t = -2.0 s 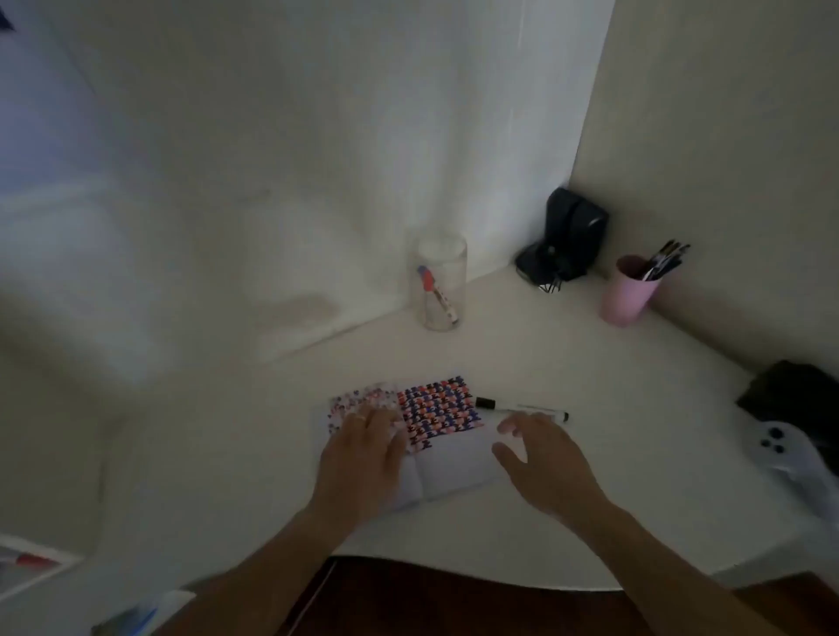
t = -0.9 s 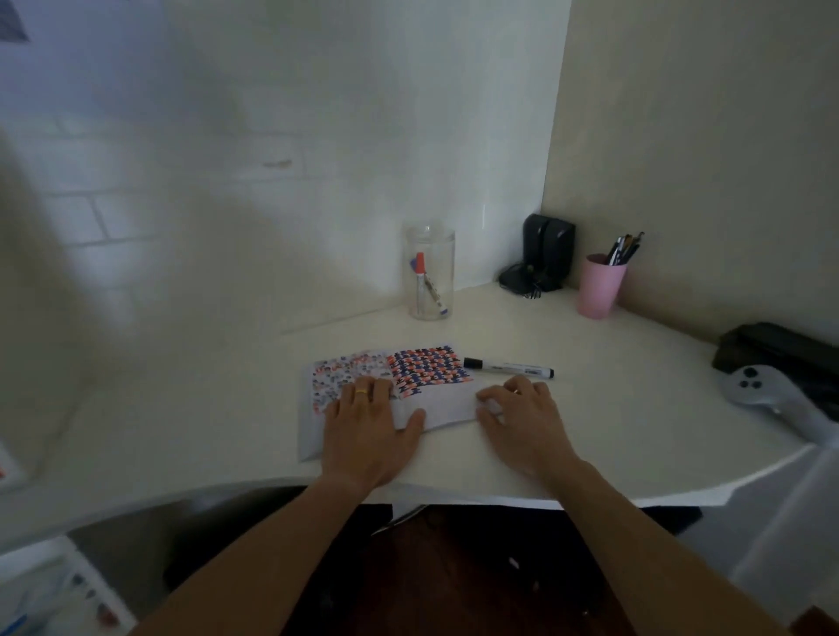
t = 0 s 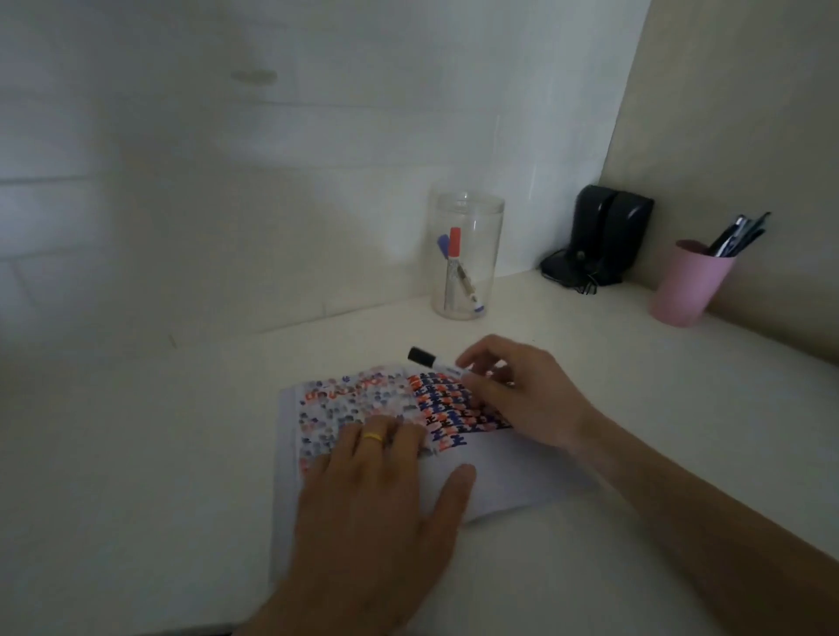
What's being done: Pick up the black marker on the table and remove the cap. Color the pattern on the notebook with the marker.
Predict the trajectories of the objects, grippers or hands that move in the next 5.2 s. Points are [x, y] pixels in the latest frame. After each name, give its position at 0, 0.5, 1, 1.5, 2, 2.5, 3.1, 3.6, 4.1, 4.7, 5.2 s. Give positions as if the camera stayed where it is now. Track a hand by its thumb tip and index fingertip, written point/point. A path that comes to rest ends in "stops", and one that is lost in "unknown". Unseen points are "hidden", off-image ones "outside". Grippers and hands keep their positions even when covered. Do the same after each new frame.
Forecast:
white marker with black tip: [465, 375] [512, 335] [540, 332] [596, 304] [540, 337] [546, 392] [545, 394] [546, 395] [543, 398] [547, 394] [533, 323]
black marker cap: [421, 357] [443, 341] [463, 364] [411, 320] [434, 393] stops
left hand: [469, 471]/[430, 441] [457, 352]/[457, 327] [487, 357]/[479, 372] [427, 314]/[427, 343] [452, 402]/[452, 390] [454, 403]/[455, 398] stops
right hand: [468, 374]/[461, 368] [503, 347]/[515, 324] [506, 324]/[488, 350] [576, 299]/[552, 303] [500, 342]/[492, 355] [487, 414]/[490, 413] [489, 417]/[492, 416] [492, 421]/[493, 420] [486, 423]/[489, 420] [489, 422]/[495, 421] [494, 340]/[496, 349]

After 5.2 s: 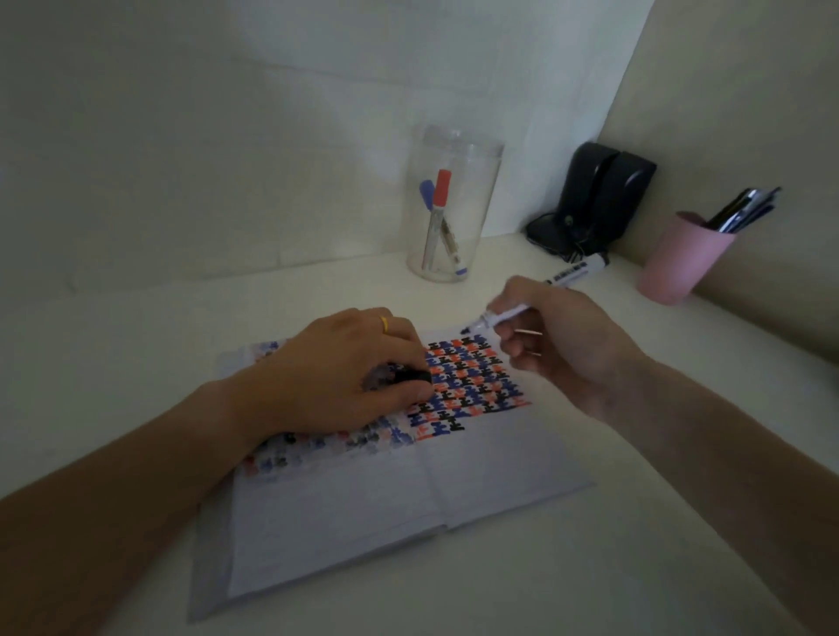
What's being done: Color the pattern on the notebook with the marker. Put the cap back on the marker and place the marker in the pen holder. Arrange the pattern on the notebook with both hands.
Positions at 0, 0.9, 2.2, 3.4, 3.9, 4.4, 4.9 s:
white marker with black tip: [537, 292] [503, 310] [477, 346] [532, 62] [472, 193] [447, 230] [447, 230]
black marker cap: [412, 375] [404, 302] [418, 291] outside [477, 138] [445, 172] [445, 172]
left hand: [439, 382]/[436, 374] [397, 321]/[401, 300] [411, 304]/[421, 281] [395, 321]/[395, 296] [395, 320]/[393, 297] [401, 324]/[403, 300] [420, 367]/[422, 348]
right hand: [490, 310]/[493, 321] [507, 310]/[487, 303] [473, 351]/[466, 331] [570, 39]/outside [483, 132]/[478, 129] [483, 203]/[481, 185] [479, 375]/[479, 362]

